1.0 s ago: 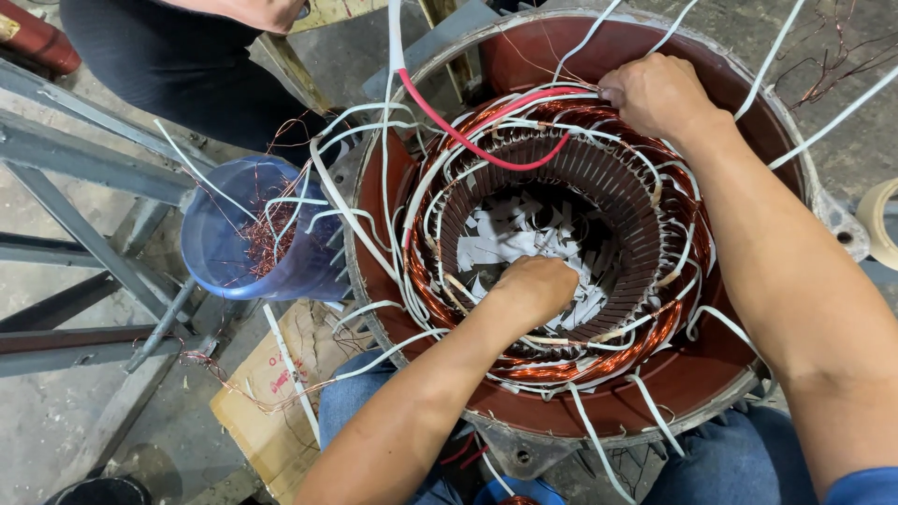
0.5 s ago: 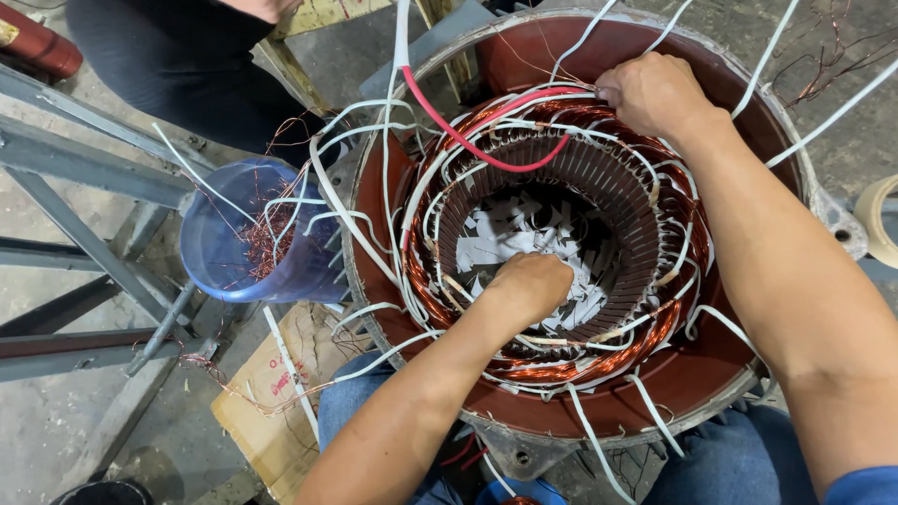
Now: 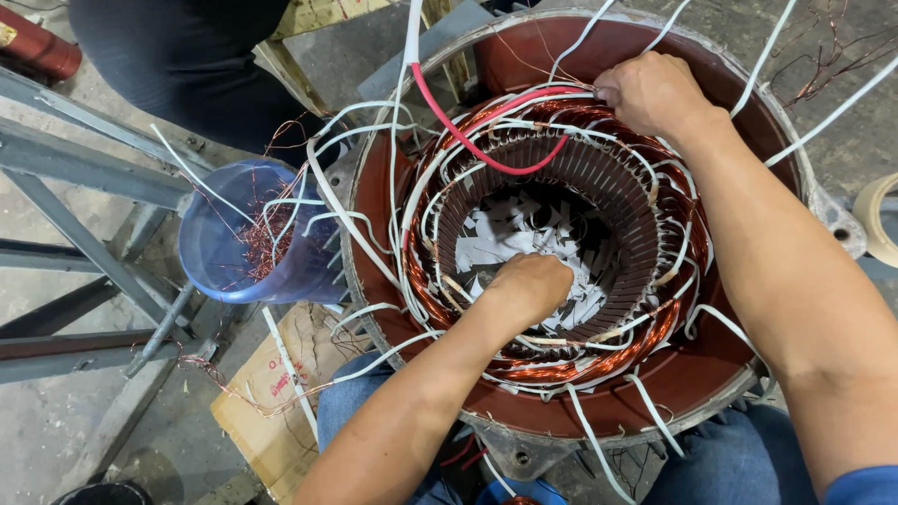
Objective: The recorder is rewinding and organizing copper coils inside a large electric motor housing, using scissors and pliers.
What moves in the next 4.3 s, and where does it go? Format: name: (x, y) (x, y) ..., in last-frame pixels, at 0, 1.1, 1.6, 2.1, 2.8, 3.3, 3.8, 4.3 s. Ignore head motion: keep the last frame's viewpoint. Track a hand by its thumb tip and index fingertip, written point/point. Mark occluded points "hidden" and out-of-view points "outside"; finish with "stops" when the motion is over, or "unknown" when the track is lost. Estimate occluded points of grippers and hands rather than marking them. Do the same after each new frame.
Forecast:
left hand: (555, 296)/(543, 298) (553, 299)/(541, 302) (498, 185)/(503, 174) (447, 137)/(451, 131) (427, 189)/(418, 167) (406, 188)/(400, 169) stops
right hand: (625, 98)/(617, 103) (621, 92)/(608, 93) stops

